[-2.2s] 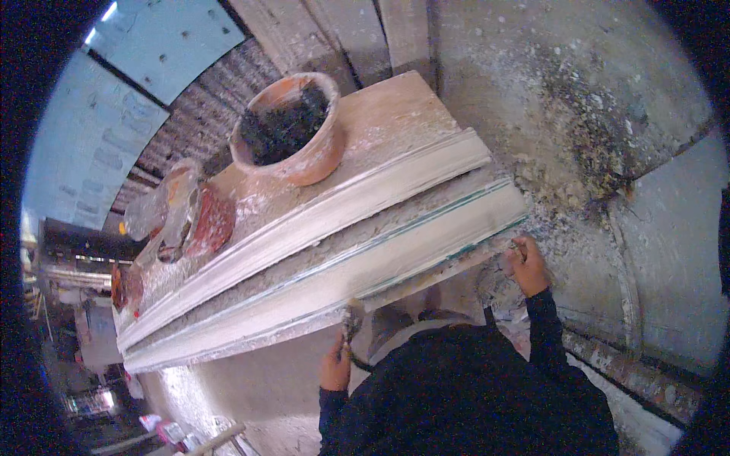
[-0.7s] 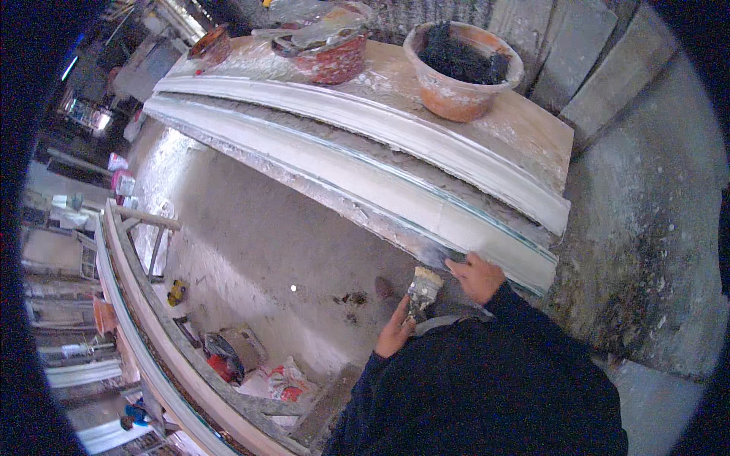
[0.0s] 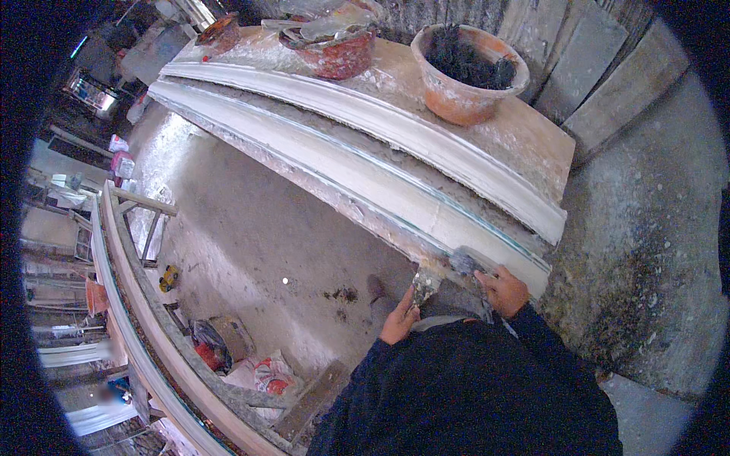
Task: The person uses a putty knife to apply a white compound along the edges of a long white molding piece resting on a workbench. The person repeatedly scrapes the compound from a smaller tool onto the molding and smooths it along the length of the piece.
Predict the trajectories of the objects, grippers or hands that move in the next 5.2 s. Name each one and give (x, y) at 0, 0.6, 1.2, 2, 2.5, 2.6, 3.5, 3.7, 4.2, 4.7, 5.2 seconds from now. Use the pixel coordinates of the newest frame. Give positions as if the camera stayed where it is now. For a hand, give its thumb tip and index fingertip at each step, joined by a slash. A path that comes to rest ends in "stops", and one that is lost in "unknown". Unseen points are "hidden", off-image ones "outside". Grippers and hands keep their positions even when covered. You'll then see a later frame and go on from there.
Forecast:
metal putty knife: (471, 270) (453, 259) (416, 211) (502, 252) (488, 278) (470, 274) (447, 256) (441, 254) (379, 219) (477, 228) (462, 260)
plaster-crusted paintbrush: (422, 287) (423, 287) (411, 287) (345, 232) (357, 236) (314, 246) (369, 273) (387, 270) (382, 272) (413, 254) (286, 205)
left hand: (418, 310)/(411, 288) (416, 318)/(411, 289) (425, 330)/(420, 307) (360, 252)/(357, 244) (361, 262)/(358, 258) (319, 263)/(317, 260) (366, 294)/(364, 287) (383, 294)/(384, 280) (377, 295)/(378, 278) (397, 274)/(401, 262) (286, 221)/(284, 214)
right hand: (484, 288)/(474, 274) (470, 277)/(460, 264) (432, 229)/(425, 212) (511, 274)/(511, 254) (499, 299)/(501, 281) (480, 292)/(483, 268) (459, 279)/(458, 253) (452, 271)/(447, 245) (388, 233)/(381, 207) (481, 250)/(487, 221) (467, 277)/(475, 248)

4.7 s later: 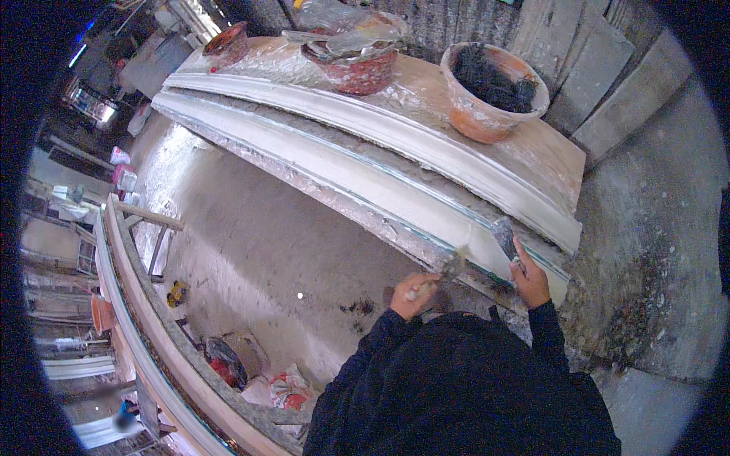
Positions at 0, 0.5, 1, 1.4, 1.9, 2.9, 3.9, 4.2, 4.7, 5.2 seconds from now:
metal putty knife: (508, 244) (494, 274) (477, 276) (407, 232) (460, 228) (360, 204) (417, 235) (369, 198) (392, 218) (329, 194)
plaster-crusted paintbrush: (448, 270) (319, 223) (410, 275) (392, 280) (403, 245) (318, 277) (333, 274) (331, 260) (327, 266) (336, 253)
left hand: (433, 290)/(437, 278) (320, 240)/(317, 232) (401, 288)/(401, 281) (393, 301)/(390, 292) (395, 257)/(394, 252) (313, 284)/(310, 281) (329, 286)/(325, 281) (327, 275)/(323, 270) (324, 279)/(320, 275) (335, 265)/(333, 260)
right hand: (512, 265)/(517, 238) (499, 290)/(506, 262) (483, 292)/(489, 279) (414, 246)/(420, 232) (466, 246)/(472, 244) (364, 218)/(376, 210) (420, 245)/(429, 237) (377, 216)/(390, 212) (398, 231)/(408, 222) (338, 201)/(349, 193)

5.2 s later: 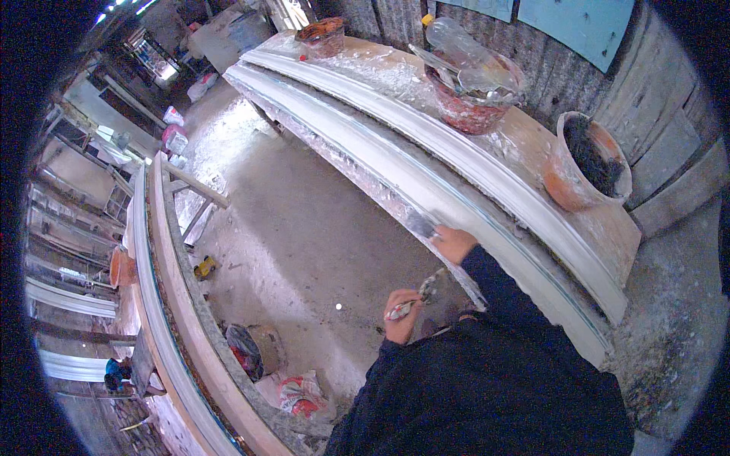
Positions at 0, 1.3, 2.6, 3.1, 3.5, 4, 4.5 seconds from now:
metal putty knife: (424, 228) (455, 248) (432, 225) (436, 187) (490, 225) (495, 231) (486, 225)
plaster-crusted paintbrush: (425, 291) (383, 244) (388, 232) (415, 233) (379, 189) (447, 222) (338, 177)
left hand: (421, 302)/(421, 297) (375, 254)/(372, 251) (379, 242)/(378, 238) (402, 244)/(402, 238) (368, 204)/(368, 200) (432, 230)/(430, 225) (339, 190)/(341, 186)
right hand: (434, 238)/(443, 232) (461, 268)/(464, 244) (438, 243)/(440, 224) (444, 207)/(447, 188) (494, 244)/(503, 227) (495, 251)/(507, 234) (486, 248)/(498, 228)

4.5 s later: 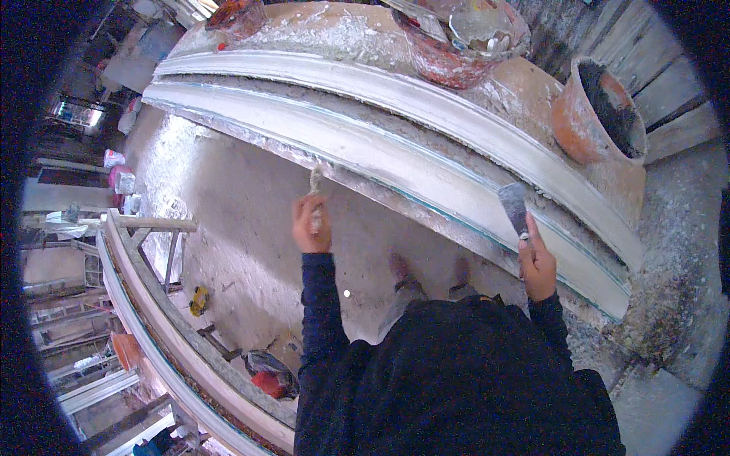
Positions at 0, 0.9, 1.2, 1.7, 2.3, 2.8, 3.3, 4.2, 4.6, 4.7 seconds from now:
metal putty knife: (517, 214) (388, 189) (348, 185) (388, 183) (365, 178) (441, 159) (421, 179) (378, 187) (380, 188) (357, 176)
plaster-crusted paintbrush: (316, 192) (270, 218) (306, 238) (344, 236) (323, 242) (379, 209) (276, 175) (293, 188) stops
left hand: (323, 206)/(324, 201) (274, 232)/(270, 232) (305, 253)/(302, 253) (339, 251)/(336, 247) (321, 259)/(317, 256) (367, 224)/(364, 221) (283, 192)/(280, 189) (288, 205)/(285, 201) (293, 209)/(289, 205) (293, 210)/(289, 204)
right hand: (522, 244)/(530, 215) (397, 206)/(394, 182) (365, 200)/(359, 176) (397, 200)/(397, 175) (384, 196)/(374, 172) (450, 182)/(450, 157) (436, 205)/(436, 174) (390, 207)/(388, 178) (390, 208)/(388, 177) (372, 197)/(367, 166)

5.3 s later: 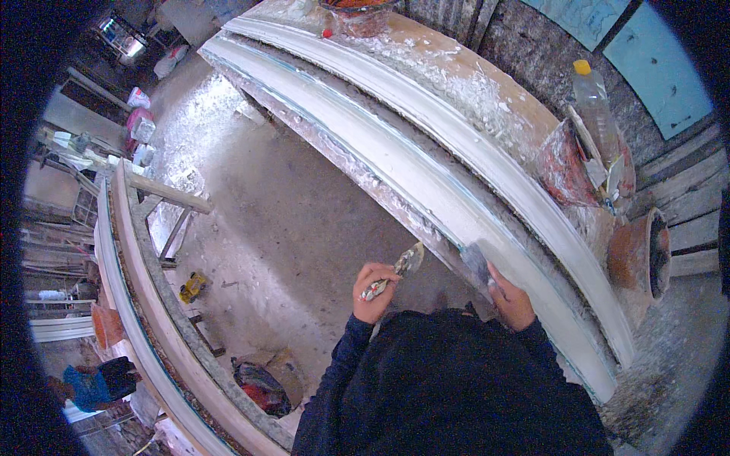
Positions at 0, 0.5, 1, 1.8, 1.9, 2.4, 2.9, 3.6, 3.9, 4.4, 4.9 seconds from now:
metal putty knife: (480, 268) (445, 231) (428, 224) (524, 244) (520, 249) (454, 252) (448, 234) (414, 209) (374, 170) (370, 170) (378, 164)
plaster-crusted paintbrush: (404, 264) (402, 261) (379, 263) (421, 227) (368, 194) (349, 225) (336, 257) (341, 256) (334, 243) (301, 245) (337, 219)
left hand: (394, 283)/(396, 277) (392, 280)/(393, 273) (376, 283)/(373, 278) (403, 239)/(404, 235) (366, 217)/(367, 211) (340, 239)/(338, 239) (333, 270)/(329, 270) (335, 270)/(331, 268) (328, 260)/(325, 257) (297, 256)/(293, 254) (327, 232)/(325, 229)
right hand: (490, 287)/(489, 261) (457, 259)/(458, 235) (440, 242)/(440, 215) (526, 271)/(536, 248) (521, 278)/(530, 254) (460, 275)/(465, 249) (456, 252)/(456, 226) (421, 224)/(422, 196) (384, 188)/(387, 166) (376, 185)/(381, 163) (385, 185)/(393, 160)

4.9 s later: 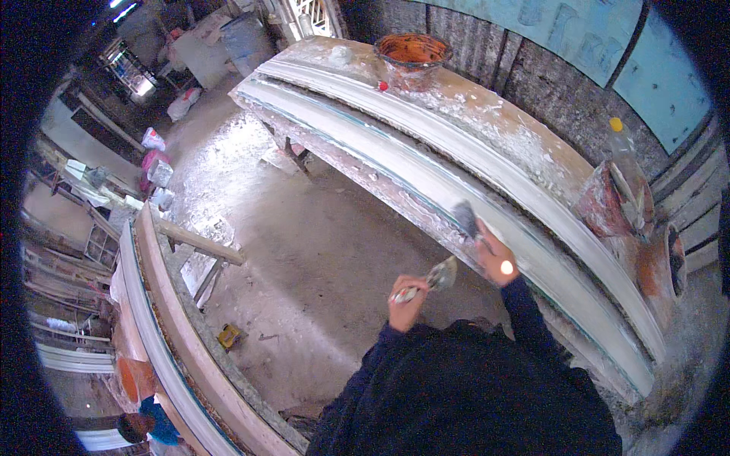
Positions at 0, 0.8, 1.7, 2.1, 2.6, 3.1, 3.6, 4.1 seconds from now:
metal putty knife: (469, 223) (514, 271) (445, 227) (395, 190) (340, 154) (454, 185) (415, 203) (368, 177)
plaster-crusted paintbrush: (437, 277) (413, 208) (348, 211) (327, 218) (331, 212) (394, 188) (282, 150) (295, 196)
left hand: (426, 290)/(426, 288) (403, 224)/(405, 223) (342, 221)/(337, 221) (320, 228)/(316, 226) (323, 222)/(320, 218) (380, 197)/(377, 190) (278, 160)/(275, 157) (288, 204)/(285, 202)
right hand: (478, 243)/(481, 220) (524, 288)/(528, 263) (454, 243)/(463, 238) (401, 203)/(412, 200) (344, 165)/(353, 160) (455, 202)/(463, 205) (421, 219)/(429, 206) (373, 192)/(373, 172)

